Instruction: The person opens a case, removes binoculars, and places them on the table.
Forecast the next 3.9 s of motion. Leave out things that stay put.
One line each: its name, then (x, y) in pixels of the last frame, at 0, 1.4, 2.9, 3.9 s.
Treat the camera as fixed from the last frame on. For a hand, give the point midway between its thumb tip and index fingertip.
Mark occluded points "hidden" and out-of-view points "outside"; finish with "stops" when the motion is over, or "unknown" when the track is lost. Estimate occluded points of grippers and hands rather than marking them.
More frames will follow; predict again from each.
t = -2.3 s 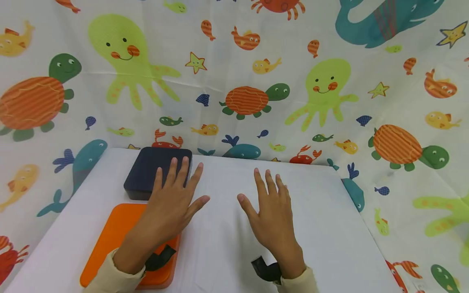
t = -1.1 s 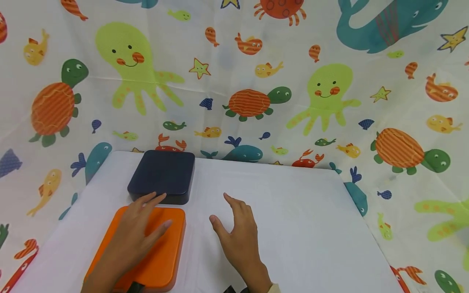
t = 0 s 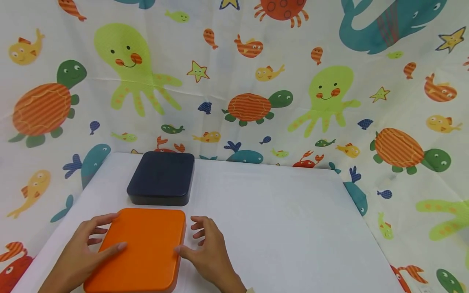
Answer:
orange square lid: (138, 247) (140, 251) (165, 247) (230, 241)
left hand: (116, 226) (110, 234) (135, 229) (203, 227)
right hand: (177, 233) (172, 242) (199, 234) (257, 235)

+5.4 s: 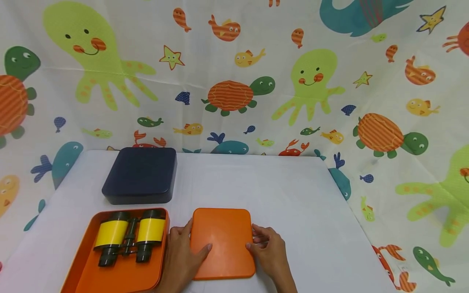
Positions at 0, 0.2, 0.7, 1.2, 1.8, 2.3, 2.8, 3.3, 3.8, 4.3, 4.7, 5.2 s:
yellow and black binoculars: (130, 236) (130, 236) (130, 236) (130, 236) (130, 236) (129, 239) (130, 240) (131, 243) (131, 245) (129, 248) (124, 246) (134, 247)
left hand: (196, 234) (200, 239) (189, 237) (127, 225) (112, 228) (114, 234) (112, 240) (111, 244) (112, 244) (110, 246) (104, 244) (113, 247)
right hand: (245, 236) (246, 231) (230, 221) (191, 223) (143, 230) (128, 236) (132, 235) (133, 235) (133, 237) (132, 239) (129, 238) (140, 237)

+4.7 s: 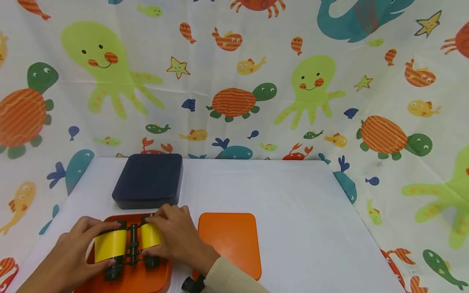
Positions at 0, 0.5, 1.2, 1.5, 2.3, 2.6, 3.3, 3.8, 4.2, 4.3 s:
yellow and black binoculars: (133, 244) (143, 243) (186, 247) (206, 246) (244, 246) (252, 247) (271, 244) (287, 242) (298, 242) (299, 242)
left hand: (114, 245) (123, 247) (169, 247) (190, 246) (230, 245) (238, 246) (259, 241) (276, 239) (287, 238) (289, 238)
right hand: (137, 239) (148, 237) (191, 242) (212, 242) (249, 242) (257, 243) (278, 240) (294, 239) (306, 239) (307, 239)

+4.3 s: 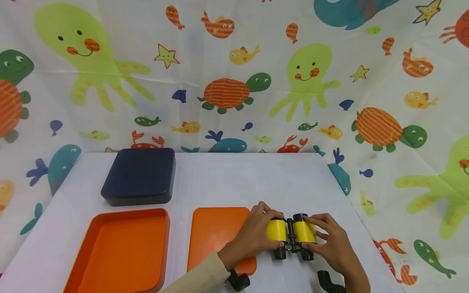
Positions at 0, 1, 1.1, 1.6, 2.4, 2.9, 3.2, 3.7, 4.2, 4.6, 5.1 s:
left hand: (281, 232) (282, 230) (280, 230) (274, 232) (218, 226) (181, 211) (160, 198) (133, 183) (119, 174) (116, 167) (113, 164)
right hand: (299, 232) (300, 231) (300, 230) (288, 219) (258, 203) (231, 194) (211, 190) (189, 182) (176, 175) (167, 169) (161, 165)

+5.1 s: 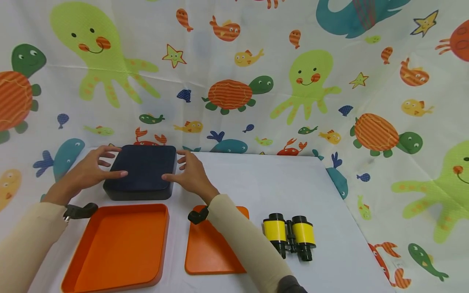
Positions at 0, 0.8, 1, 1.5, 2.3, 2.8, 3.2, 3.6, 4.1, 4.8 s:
navy square lid: (141, 168) (141, 169) (142, 169) (142, 169) (157, 163) (181, 162) (198, 165) (208, 166) (217, 169) (218, 174)
left hand: (117, 161) (116, 165) (116, 166) (115, 168) (132, 162) (157, 162) (175, 164) (186, 165) (196, 168) (197, 172)
right hand: (164, 163) (163, 167) (163, 168) (163, 168) (181, 162) (202, 164) (217, 167) (227, 167) (234, 170) (234, 174)

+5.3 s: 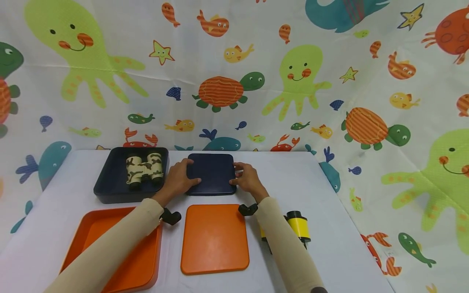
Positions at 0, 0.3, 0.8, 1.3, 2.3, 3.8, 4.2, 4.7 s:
camouflage binoculars: (144, 169) (144, 169) (144, 169) (144, 169) (143, 166) (138, 165) (141, 159) (152, 151)
left hand: (191, 170) (194, 169) (178, 158) (151, 157) (134, 165) (128, 168) (130, 163) (141, 156)
right hand: (227, 173) (224, 166) (201, 156) (180, 158) (145, 163) (138, 166) (140, 160) (152, 154)

